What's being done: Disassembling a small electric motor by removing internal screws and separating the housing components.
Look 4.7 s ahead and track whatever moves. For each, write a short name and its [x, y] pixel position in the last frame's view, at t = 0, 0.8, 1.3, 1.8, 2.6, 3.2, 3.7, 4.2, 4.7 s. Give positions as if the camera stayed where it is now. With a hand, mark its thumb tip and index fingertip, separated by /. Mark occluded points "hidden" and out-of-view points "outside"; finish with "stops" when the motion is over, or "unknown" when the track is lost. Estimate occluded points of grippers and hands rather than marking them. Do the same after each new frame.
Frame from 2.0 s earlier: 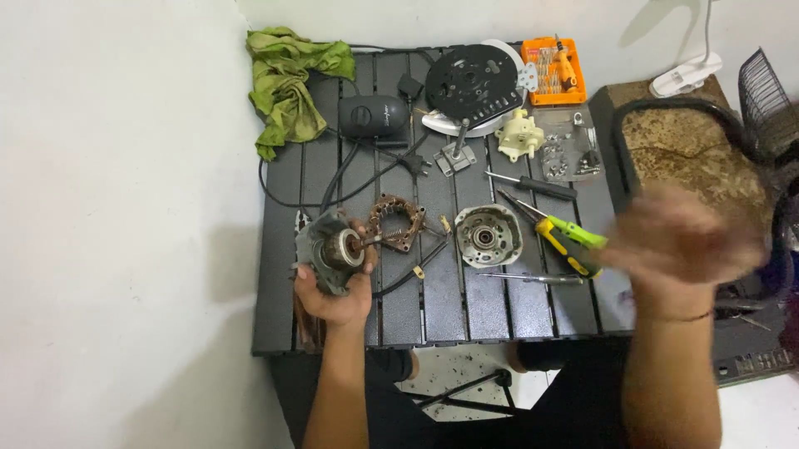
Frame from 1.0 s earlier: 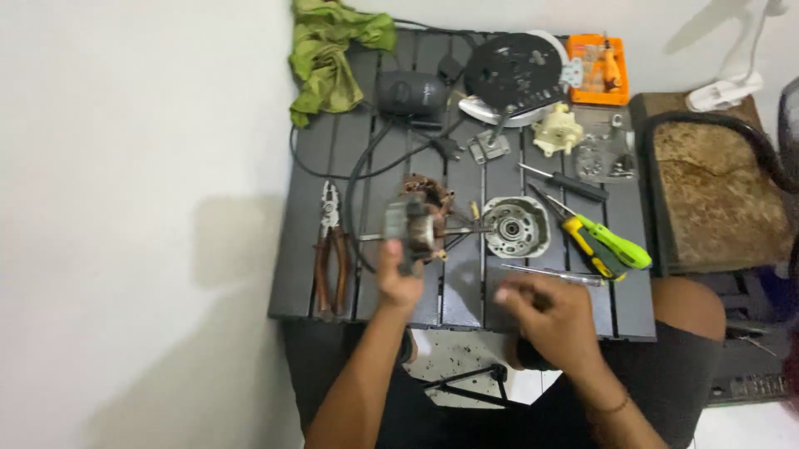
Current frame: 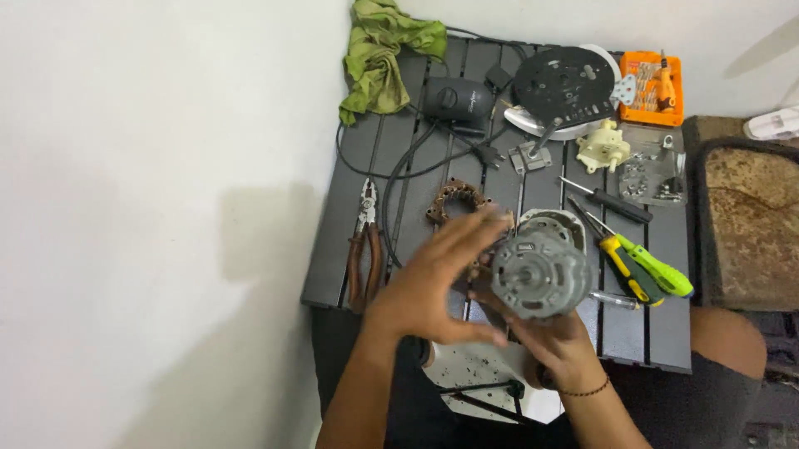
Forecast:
grey motor housing half with rotor and shaft: [539, 274] [566, 271] [573, 304] [529, 320] [498, 302] [508, 305] [515, 304] [522, 307] [498, 282]
brown-handled pliers: [366, 243] [348, 226] stops
left hand: [491, 337]/[501, 225] [366, 245]/[337, 226] [472, 305]/[449, 249] [506, 288]/[535, 300] [481, 281]/[499, 288] [484, 293]/[478, 245] [538, 346]/[522, 270] [554, 341]/[519, 252] [538, 317]/[501, 251]
right hand: [543, 330]/[503, 259] [554, 324]/[533, 254] [628, 347]/[520, 273] [610, 291]/[486, 321] [571, 284]/[472, 326] [490, 346]/[530, 271] [518, 347]/[539, 263] [525, 302]/[516, 289] [564, 281]/[551, 239]

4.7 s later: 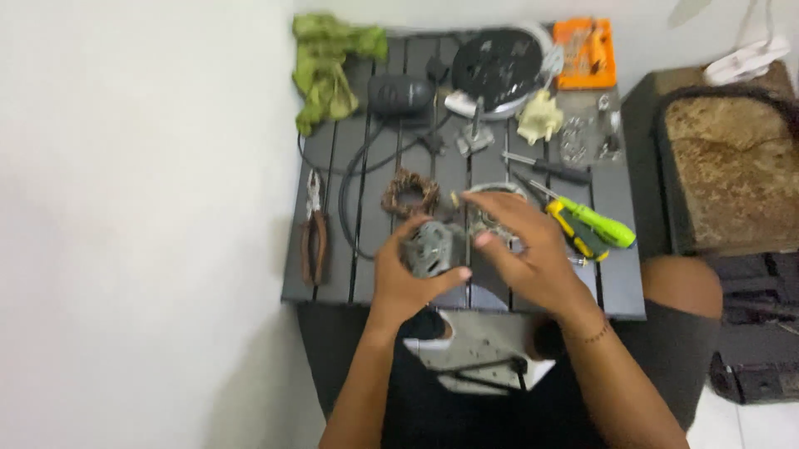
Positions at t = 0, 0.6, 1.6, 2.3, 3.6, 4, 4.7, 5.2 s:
grey motor housing half with rotor and shaft: [431, 248] [433, 214] [432, 226] [425, 231] stops
left hand: [466, 274]/[434, 220] [411, 230]/[437, 179] [423, 259]/[435, 191] [413, 265]/[425, 193] [403, 270]/[423, 196] [415, 271]/[417, 196] [418, 268]/[426, 196] [416, 267]/[429, 196]
right hand: [469, 237]/[458, 201] [484, 222]/[487, 213] [480, 232]/[478, 223] [481, 233]/[479, 225] [484, 245]/[483, 228] [483, 233]/[480, 221] [475, 232]/[473, 222] [474, 234]/[472, 225]

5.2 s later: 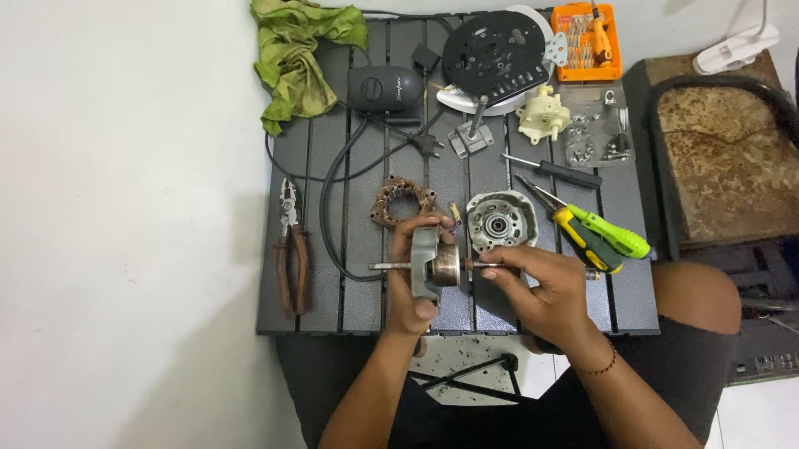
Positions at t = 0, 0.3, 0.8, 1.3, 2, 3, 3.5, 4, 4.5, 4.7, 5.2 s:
grey motor housing half with rotor and shaft: [433, 264] [432, 265] [429, 266] [431, 268] [432, 266] [399, 256] [409, 256] [437, 263] [440, 263] [428, 258] [426, 257]
silver motor end cover with bearing: [502, 221] [502, 221] [502, 221] [502, 221] [502, 221] [502, 225] [516, 226] [512, 258] [512, 260] [510, 261] [504, 262]
left hand: [427, 318]/[432, 222] [417, 317]/[428, 224] [396, 312]/[430, 223] [394, 300]/[442, 223] [411, 312]/[433, 223] [383, 301]/[394, 215] [411, 301]/[401, 215] [457, 309]/[423, 223] [450, 306]/[429, 221] [422, 294]/[432, 214] [401, 290]/[428, 214]
right hand: [486, 265]/[484, 255] [488, 266]/[489, 256] [490, 273]/[490, 262] [488, 276]/[486, 268] [487, 271]/[491, 272] [511, 274]/[521, 183] [512, 274]/[531, 187] [509, 298]/[510, 212] [506, 303]/[512, 212] [497, 312]/[509, 214] [488, 316]/[507, 211]

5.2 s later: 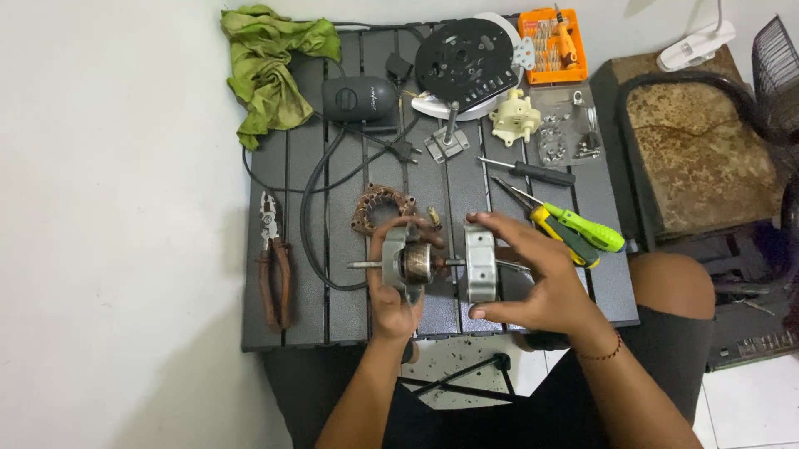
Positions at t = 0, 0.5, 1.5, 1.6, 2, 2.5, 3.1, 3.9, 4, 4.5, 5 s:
grey motor housing half with rotor and shaft: [406, 263] [413, 263] [431, 277] [429, 278] [432, 278] [433, 282] [431, 282] [433, 278] [433, 278] [437, 262] [442, 257]
silver motor end cover with bearing: [481, 263] [469, 265] [469, 276] [467, 277] [467, 277] [474, 282] [474, 279] [471, 277] [471, 276] [476, 262] [479, 257]
left hand: [381, 298]/[406, 220] [389, 289]/[414, 221] [432, 315]/[425, 236] [433, 315]/[425, 238] [444, 310]/[428, 237] [445, 320]/[425, 244] [441, 314]/[422, 239] [445, 309]/[427, 237] [443, 310]/[426, 236] [439, 301]/[427, 217] [452, 294]/[436, 217]
right hand: [469, 318]/[481, 213] [474, 315]/[468, 218] [461, 328]/[459, 230] [462, 330]/[459, 233] [466, 325]/[461, 235] [468, 334]/[457, 232] [460, 336]/[457, 231] [458, 332]/[458, 231] [458, 330]/[459, 229] [464, 313]/[468, 214] [466, 303]/[472, 210]

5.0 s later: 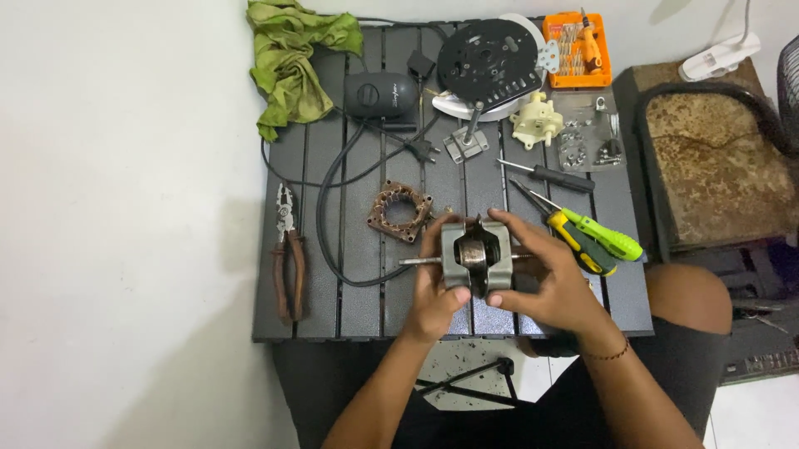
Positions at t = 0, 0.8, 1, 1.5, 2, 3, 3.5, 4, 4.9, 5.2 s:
grey motor housing half with rotor and shaft: [461, 256] [460, 257] [461, 256] [460, 258] [458, 259] [450, 265] [397, 254] [383, 259] [393, 261] [393, 262]
silver motor end cover with bearing: [497, 257] [503, 257] [501, 257] [502, 259] [499, 260] [518, 267] [545, 247] [619, 224] [532, 236] [526, 214]
left hand: [470, 292]/[455, 216] [471, 299]/[455, 217] [469, 295]/[455, 216] [472, 297]/[456, 219] [470, 298]/[453, 220] [446, 296]/[442, 220] [360, 245]/[396, 217] [349, 249]/[381, 226] [356, 248]/[399, 220] [356, 246]/[398, 220]
right hand: [483, 302]/[492, 210] [487, 300]/[491, 211] [486, 299]/[490, 212] [485, 303]/[489, 219] [483, 304]/[487, 220] [495, 315]/[502, 226] [510, 305]/[526, 208] [614, 234]/[534, 200] [598, 236]/[523, 187] [565, 202]/[521, 192]

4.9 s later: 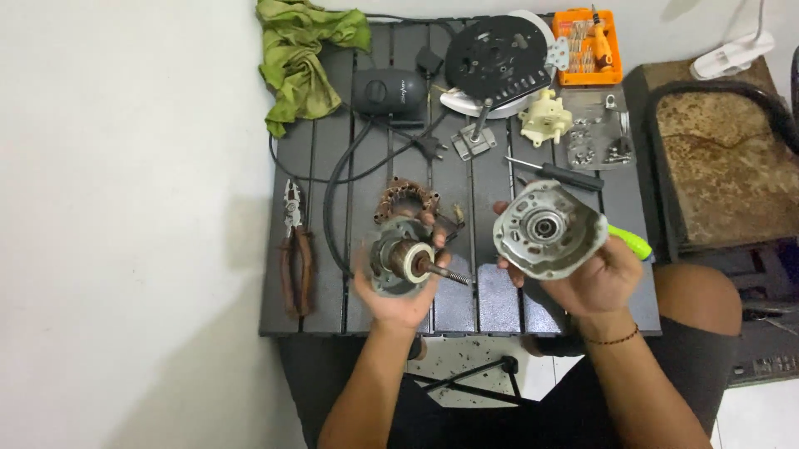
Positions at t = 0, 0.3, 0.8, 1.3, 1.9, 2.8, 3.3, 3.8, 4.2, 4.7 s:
grey motor housing half with rotor and shaft: [401, 258] [400, 259] [401, 259] [387, 259] [412, 262] [410, 284] [366, 268] [322, 241] [324, 244] [327, 235]
silver motor end cover with bearing: [549, 229] [538, 210] [563, 223] [569, 223] [498, 260] stops
copper-wound stator: [407, 202] [407, 202] [407, 202] [407, 202] [407, 202] [407, 202] [407, 202] [407, 202] [402, 208] [437, 209]
thin clear-handled tester screwdriver: [574, 275] [574, 275] [574, 275] [574, 275] [514, 290] [305, 241] [304, 233] hidden hidden hidden
left hand: [364, 244]/[407, 217] [364, 242]/[406, 217] [364, 242]/[407, 218] [346, 246]/[385, 218] [374, 251]/[424, 227] [372, 261]/[424, 243] [295, 274]/[366, 223] [275, 262]/[308, 213] [286, 265]/[313, 213] [291, 249]/[322, 210]
right hand: [608, 235]/[532, 185] [574, 201]/[530, 190] [563, 205]/[554, 203] [529, 257]/[551, 199] [543, 286]/[537, 282] [316, 200]/[320, 210] [392, 173]/[386, 157] [435, 251]/[445, 192] [395, 253]/[397, 166] [410, 249]/[459, 154]

